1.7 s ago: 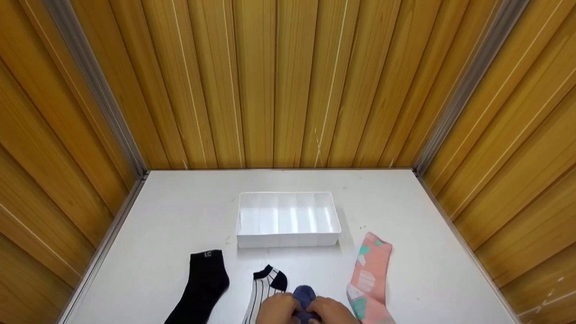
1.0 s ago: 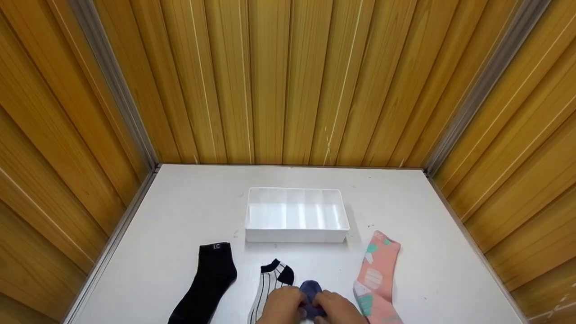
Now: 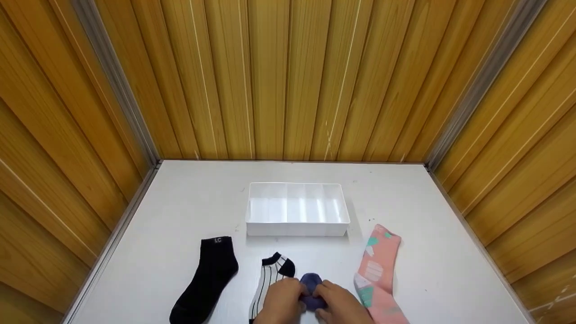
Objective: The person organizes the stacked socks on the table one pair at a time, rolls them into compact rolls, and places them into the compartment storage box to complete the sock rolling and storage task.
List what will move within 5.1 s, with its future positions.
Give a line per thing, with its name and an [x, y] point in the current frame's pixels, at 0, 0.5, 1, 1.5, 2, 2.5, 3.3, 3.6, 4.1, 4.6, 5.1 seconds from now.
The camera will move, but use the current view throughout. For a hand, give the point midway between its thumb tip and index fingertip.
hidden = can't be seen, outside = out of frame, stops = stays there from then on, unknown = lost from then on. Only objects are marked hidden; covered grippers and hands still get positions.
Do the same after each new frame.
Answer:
left hand: [310, 305] [309, 305] [309, 306] [309, 304] [309, 304] [312, 303] [310, 297] [310, 297] [313, 295] stops
right hand: [319, 310] [319, 311] [320, 310] [320, 306] [321, 304] [321, 306] [319, 298] [321, 301] [320, 299] stops

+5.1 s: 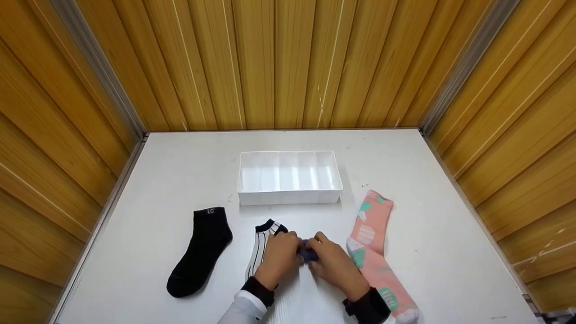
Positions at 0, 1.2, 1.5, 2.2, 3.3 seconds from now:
blue ankle socks: [307, 250] [306, 246] [305, 244] [300, 245] [302, 209]
left hand: [305, 257] [306, 249] [307, 247] [279, 206] [244, 185]
right hand: [313, 259] [312, 252] [312, 249] [309, 248] [310, 221]

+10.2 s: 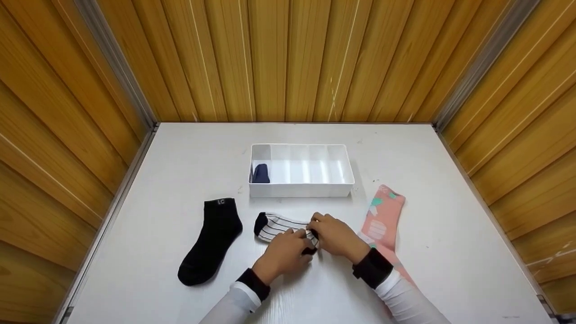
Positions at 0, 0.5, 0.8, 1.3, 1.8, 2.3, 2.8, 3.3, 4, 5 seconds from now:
black-and-white striped socks: [285, 227] [293, 224] [301, 229] stops
left hand: [317, 257] [306, 256] [301, 254] [300, 256] [302, 262] [300, 260] [301, 256] [305, 262] [305, 250] [307, 253]
right hand: [316, 237] [321, 245] [317, 260] [315, 262] [317, 263] [312, 262] [314, 258] [315, 254] stops

